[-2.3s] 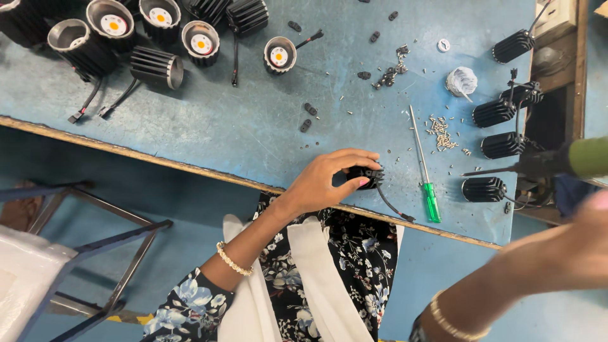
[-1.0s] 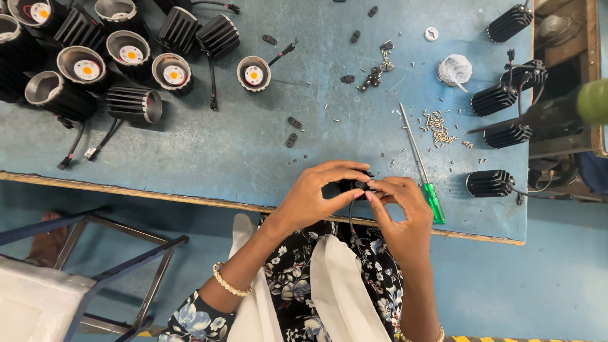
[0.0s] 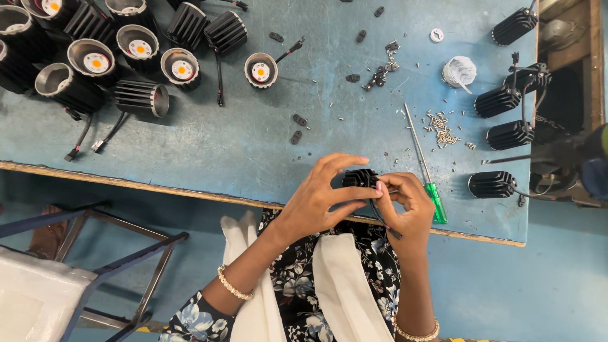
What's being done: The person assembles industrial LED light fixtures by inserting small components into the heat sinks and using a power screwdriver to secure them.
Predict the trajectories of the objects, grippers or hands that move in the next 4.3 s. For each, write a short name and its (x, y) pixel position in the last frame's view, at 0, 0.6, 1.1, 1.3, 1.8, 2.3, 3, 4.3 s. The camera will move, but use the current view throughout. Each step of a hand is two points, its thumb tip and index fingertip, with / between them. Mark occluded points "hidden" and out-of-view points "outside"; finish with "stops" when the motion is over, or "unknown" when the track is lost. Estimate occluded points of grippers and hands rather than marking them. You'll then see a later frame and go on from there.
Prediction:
black finned LED heat sink with cable: (360, 181) (364, 182) (365, 182) (367, 181) (364, 181) (363, 181) (368, 182) (372, 177)
left hand: (362, 209)/(376, 194) (360, 206)/(365, 201) (361, 203)/(365, 199) (359, 204)/(365, 199) (353, 197)/(368, 200) (362, 195)/(371, 184) (362, 192)/(369, 182) (366, 187)/(372, 179)
right hand: (379, 185)/(379, 179) (387, 182)/(387, 176) (389, 198)/(390, 189) (388, 197)/(393, 188) (374, 195)/(377, 186) (376, 199)/(377, 189) (389, 238)/(392, 231) (410, 239)/(408, 229)

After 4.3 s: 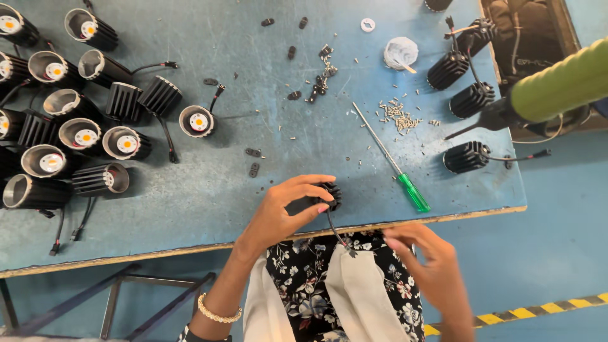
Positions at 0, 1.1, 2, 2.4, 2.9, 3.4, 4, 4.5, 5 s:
green power screwdriver: (561, 85) (561, 85) (561, 85) (561, 85) (591, 54) (530, 204) (517, 204) (521, 200) (509, 200)
right hand: (391, 243)/(389, 232) (331, 221)/(331, 179) (333, 216)/(332, 184) (540, 146)/(607, 131) outside/(575, 53) (579, 266)/(518, 182) (549, 267)/(502, 182) (560, 262)/(511, 175) (526, 250)/(482, 179)

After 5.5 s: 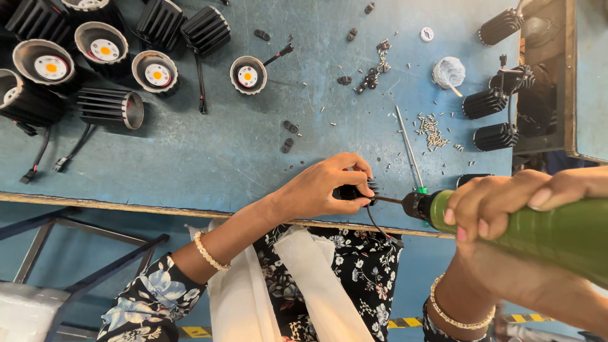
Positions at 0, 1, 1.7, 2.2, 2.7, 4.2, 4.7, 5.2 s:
black finned LED heat sink with cable: (357, 191) (357, 193) (358, 194) (362, 193) (365, 194) (365, 199) (364, 205) (364, 205)
green power screwdriver: (537, 228) (557, 217) (568, 219) (568, 245) (536, 257) outside stops
left hand: (363, 205)/(363, 196) (363, 207)/(376, 184) (364, 208)/(365, 196) (364, 214)/(371, 188) (363, 206)/(362, 191) (371, 226)/(375, 185) (364, 211)/(371, 190) (372, 210)/(367, 192)
right hand: outside/(536, 213) outside/(524, 205) outside/(574, 211) outside (583, 296)/(572, 299) (392, 207)/(388, 191) (382, 205)/(383, 203) (369, 227)/(386, 201)

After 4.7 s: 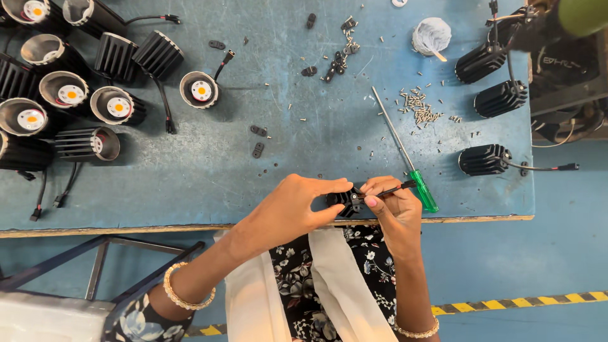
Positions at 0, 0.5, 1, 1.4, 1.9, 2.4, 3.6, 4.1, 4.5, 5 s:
black finned LED heat sink with cable: (345, 201) (342, 202) (352, 202) (347, 200) (348, 201) (350, 200) (355, 211) (357, 213) stops
left hand: (338, 210)/(346, 185) (344, 208)/(342, 188) (349, 208)/(346, 187) (347, 207)/(346, 187) (352, 205)/(348, 183) (351, 211)/(366, 188) (363, 211)/(365, 204) (360, 214)/(364, 207) (361, 234)/(368, 211) (359, 225)/(372, 201)
right hand: (368, 197)/(371, 194) (355, 224)/(370, 193) (353, 217)/(368, 197) (370, 202)/(370, 193) (370, 206)/(373, 203) (370, 202)/(372, 199) (373, 214)/(372, 195) (372, 219)/(375, 202) stops

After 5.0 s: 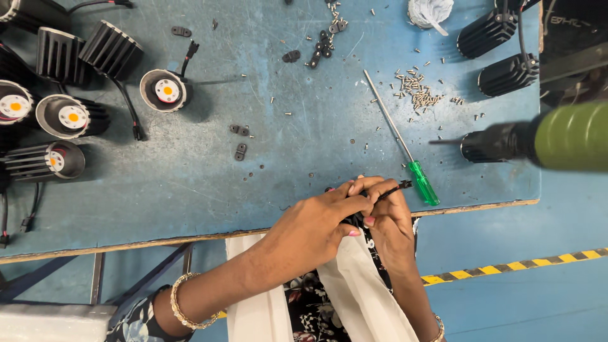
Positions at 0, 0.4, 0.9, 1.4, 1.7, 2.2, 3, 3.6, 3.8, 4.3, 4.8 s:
black finned LED heat sink with cable: (355, 215) (356, 213) (342, 203) (342, 179) (340, 192) (337, 190) (344, 196) stops
green power screwdriver: (570, 138) (570, 138) (570, 138) (570, 138) (570, 138) (570, 138) (570, 138) outside outside outside outside
left hand: (353, 231)/(367, 204) (349, 228)/(371, 204) (345, 221)/(342, 193) (350, 209)/(332, 168) (289, 58)/(287, 51) (326, 39)/(319, 26) (292, 22)/(284, 25) (285, 91)/(282, 71) (295, 188)/(296, 179) (354, 239)/(346, 218) (364, 240)/(357, 215)
right hand: (370, 223)/(371, 199) (372, 221)/(374, 199) (359, 210)/(354, 193) (352, 176)/(338, 150) (358, 188)/(350, 147) (347, 182)/(350, 141) unknown

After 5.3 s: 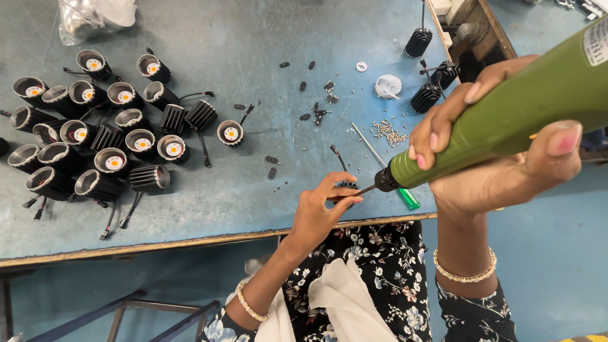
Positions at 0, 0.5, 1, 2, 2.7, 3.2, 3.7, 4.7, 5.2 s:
green power screwdriver: (508, 109) (503, 104) (497, 89) (463, 98) (405, 98) (417, 107) (413, 116) (469, 93) (466, 93)
left hand: (357, 198)/(351, 180) (356, 192)/(353, 170) (356, 210)/(348, 185) (357, 204)/(350, 187) (354, 212)/(347, 189) (355, 211)/(346, 185) (356, 210)/(346, 186) (357, 208)/(348, 182) (356, 205)/(349, 182)
right hand: (584, 134)/(473, 116) (549, 135)/(466, 109) (520, 113)/(452, 99) (455, 121)/(415, 107) (346, 130)/(361, 140) (355, 137)/(374, 113) (353, 146)/(372, 122) (400, 125)/(426, 95) (399, 125)/(423, 98)

